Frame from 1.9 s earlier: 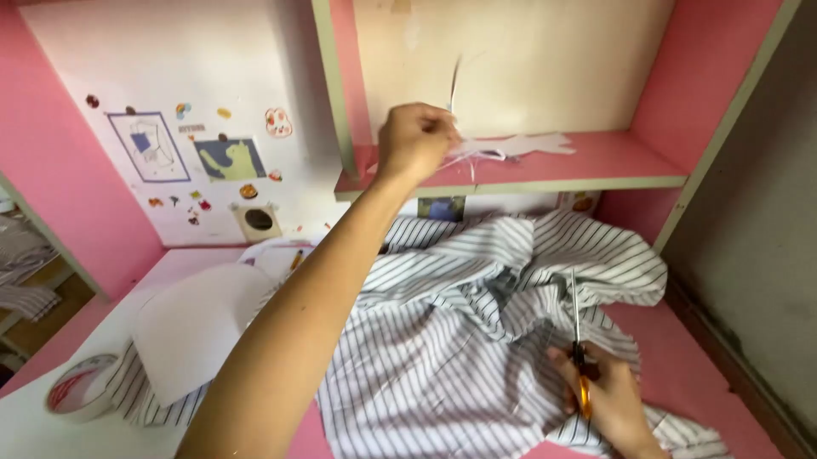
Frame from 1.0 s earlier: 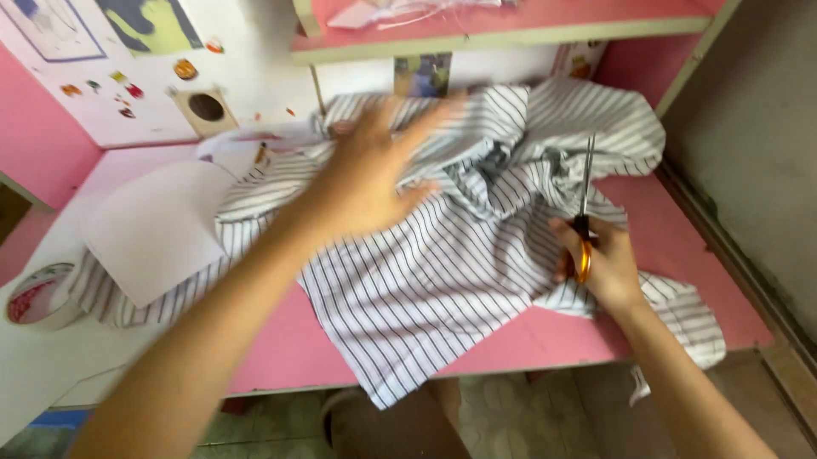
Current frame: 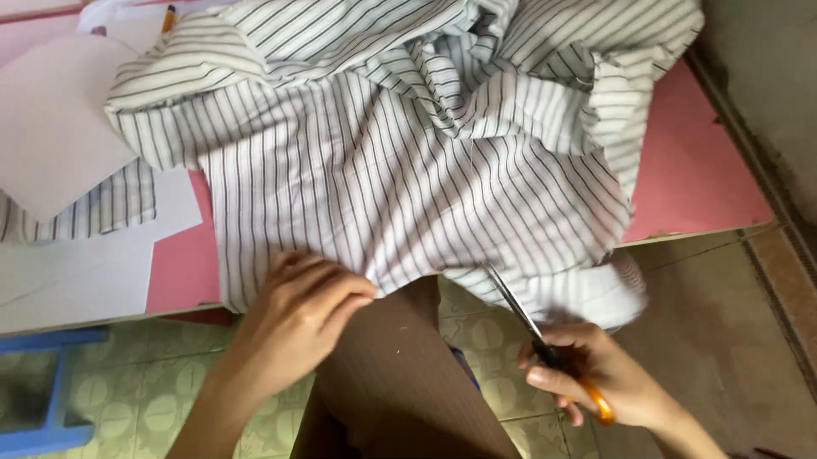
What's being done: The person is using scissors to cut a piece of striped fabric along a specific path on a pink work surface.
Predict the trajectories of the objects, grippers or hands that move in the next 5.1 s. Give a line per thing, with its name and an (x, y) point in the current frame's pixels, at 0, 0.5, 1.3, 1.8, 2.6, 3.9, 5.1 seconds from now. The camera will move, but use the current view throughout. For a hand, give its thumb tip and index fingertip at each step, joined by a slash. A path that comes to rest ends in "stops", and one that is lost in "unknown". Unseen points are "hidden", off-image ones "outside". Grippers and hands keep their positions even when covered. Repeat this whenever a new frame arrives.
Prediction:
orange-handled scissors: (543, 347) (496, 398) (469, 399) (458, 381) (451, 368) stops
large striped fabric: (421, 147) (418, 201) (410, 220) (402, 220) (403, 217) (404, 221) (403, 203)
left hand: (360, 300)/(370, 291) (404, 347)/(417, 320) (408, 325)/(428, 337) (415, 319)/(431, 344) (422, 314)/(431, 318) stops
right hand: (526, 379)/(524, 375) (486, 426)/(494, 442) (456, 428)/(464, 438) (436, 406)/(428, 396) (431, 395)/(426, 386) (431, 389)/(450, 400) (434, 384)/(441, 398)

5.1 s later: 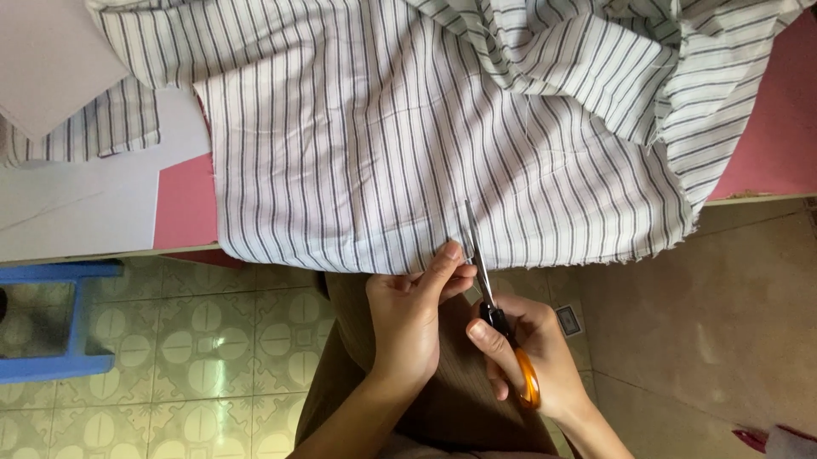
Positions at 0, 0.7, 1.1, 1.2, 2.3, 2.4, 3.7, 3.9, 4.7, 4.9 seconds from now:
orange-handled scissors: (490, 307) (481, 299) (480, 299) (478, 298) (477, 279) (475, 275) (471, 260) stops
left hand: (454, 251)/(459, 255) (454, 251)/(460, 254) (452, 249)/(458, 255) (451, 248)/(457, 254) (449, 249)/(452, 264) (450, 249)/(450, 272) (450, 252)/(450, 264) (449, 250)/(448, 262) (447, 250)/(439, 272) (446, 250)/(443, 265)
right hand: (465, 326)/(469, 341) (450, 313)/(453, 318) (449, 311)/(453, 322) (448, 311)/(450, 319) (447, 290)/(447, 302) (447, 289)/(450, 302) (437, 270)/(450, 291) (439, 269)/(446, 291) (438, 274)/(454, 300) (437, 274)/(453, 300)

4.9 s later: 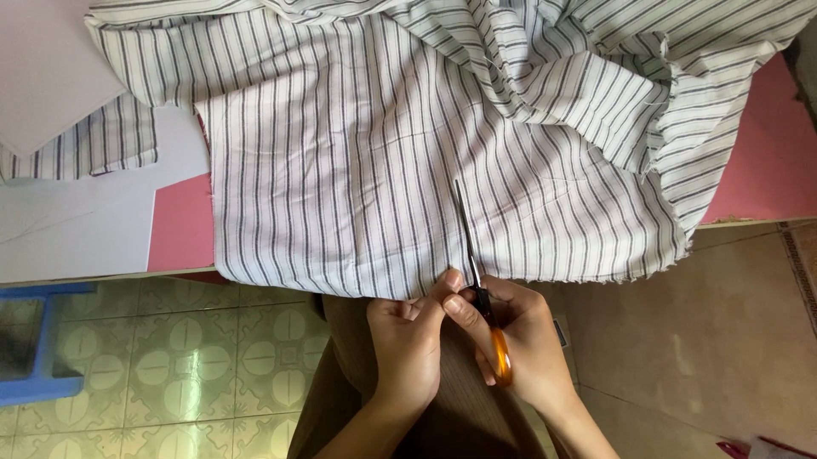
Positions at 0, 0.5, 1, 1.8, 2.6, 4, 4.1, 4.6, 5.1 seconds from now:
orange-handled scissors: (479, 288) (479, 292) (483, 290) (471, 255) (469, 249) (469, 251) (471, 249) (467, 241) (466, 235)
large striped fabric: (444, 126) (444, 127) (445, 124) (440, 123) (438, 122) (437, 120) (436, 118) stops
left hand: (451, 275)/(447, 290) (451, 276)/(455, 283) (455, 278)/(452, 302) (450, 281)/(440, 314) (448, 282)/(441, 302) (448, 285)/(445, 302) (448, 287)/(430, 327) (450, 299)/(448, 312) (444, 310)/(446, 319)
right hand: (443, 301)/(459, 326) (445, 305)/(467, 330) (462, 301)/(461, 332) (439, 258)/(458, 310) (435, 255)/(455, 309) (436, 260)/(467, 307) (445, 251)/(462, 297) (438, 238)/(472, 302) (438, 240)/(475, 296)

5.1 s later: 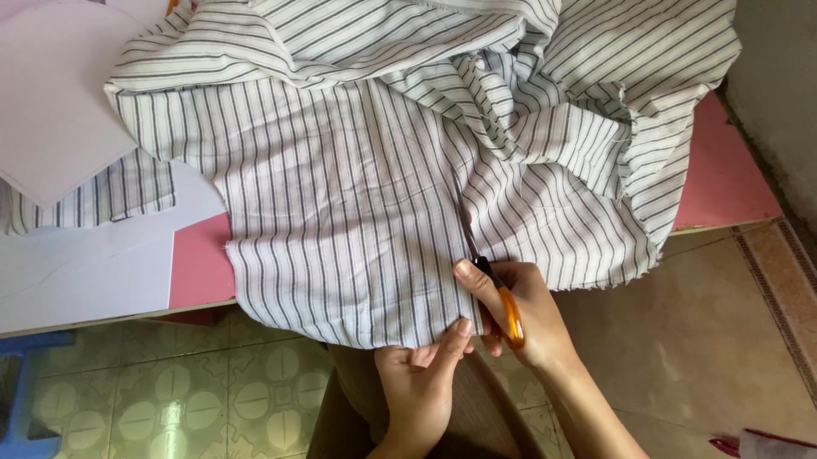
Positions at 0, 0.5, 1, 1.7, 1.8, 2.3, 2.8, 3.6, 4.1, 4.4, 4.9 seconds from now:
orange-handled scissors: (479, 259) (476, 258) (476, 261) (475, 262) (475, 261) (474, 262) (474, 263) (481, 265) (504, 253) (512, 243) (481, 213)
large striped fabric: (439, 159) (439, 158) (439, 159) (439, 157) (439, 157) (438, 156) (437, 156) (437, 157) (432, 143) (435, 140) (430, 133)
left hand: (464, 327)/(465, 336) (465, 327)/(466, 339) (468, 326)/(470, 349) (467, 328)/(469, 342) (466, 328)/(467, 340) (467, 327)/(470, 343) (462, 327)/(463, 339) (459, 327)/(458, 336) (454, 330)/(450, 329) (444, 331)/(439, 330) (444, 335)/(438, 334)
right hand: (455, 265)/(490, 312) (450, 260)/(487, 310) (444, 264)/(485, 314) (442, 267)/(489, 313) (441, 268)/(488, 314) (440, 269)/(488, 315) (441, 271)/(484, 316) (453, 272)/(482, 316) (490, 242)/(500, 290) (506, 231)/(554, 317) (465, 218)/(479, 266)

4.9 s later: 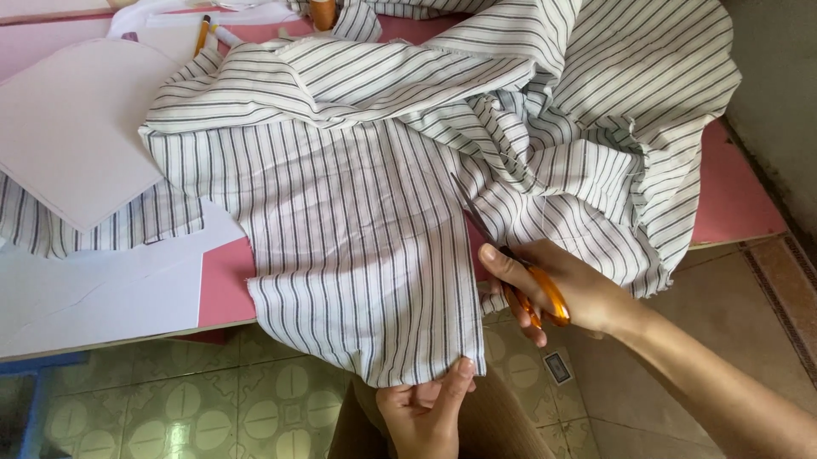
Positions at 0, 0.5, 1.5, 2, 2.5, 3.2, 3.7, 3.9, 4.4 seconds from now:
orange-handled scissors: (499, 251) (488, 244) (482, 240) (481, 241) (483, 242) (487, 244) stops
left hand: (464, 369)/(457, 367) (473, 371)/(462, 389) (491, 365)/(469, 328) (483, 375)/(448, 338) (478, 373)/(443, 412) (474, 375)/(435, 416) (473, 378)/(439, 379) (473, 375)/(447, 380) (470, 379)/(427, 376)
right hand: (484, 257)/(497, 302) (474, 263)/(482, 290) (458, 247)/(471, 292) (458, 252)/(460, 280) (456, 255)/(471, 290) (455, 254)/(485, 291) (460, 256)/(482, 289) stops

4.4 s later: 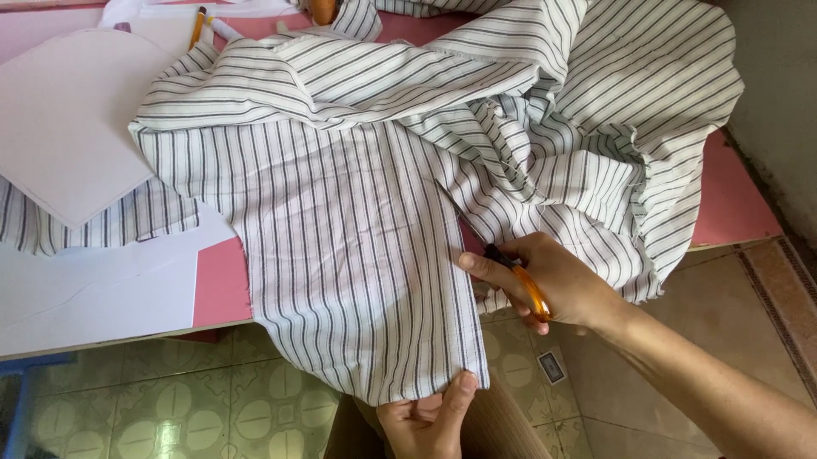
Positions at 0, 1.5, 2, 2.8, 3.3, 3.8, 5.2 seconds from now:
orange-handled scissors: (493, 251) (499, 206) (500, 204) (486, 203) (488, 200) (485, 199) (493, 207)
large striped fabric: (444, 163) (448, 139) (446, 133) (437, 134) stops
left hand: (469, 388)/(424, 384) (529, 354)/(509, 331) (431, 320)/(445, 311) (445, 315)/(453, 314) (451, 312)/(452, 314) (451, 316)/(453, 315) (440, 320)/(444, 318)
right hand: (462, 267)/(479, 296) (479, 217)/(521, 250) (487, 220)/(520, 250) (468, 217)/(516, 251) (472, 213)/(510, 244) (465, 211)/(516, 244) (479, 229)/(522, 245)

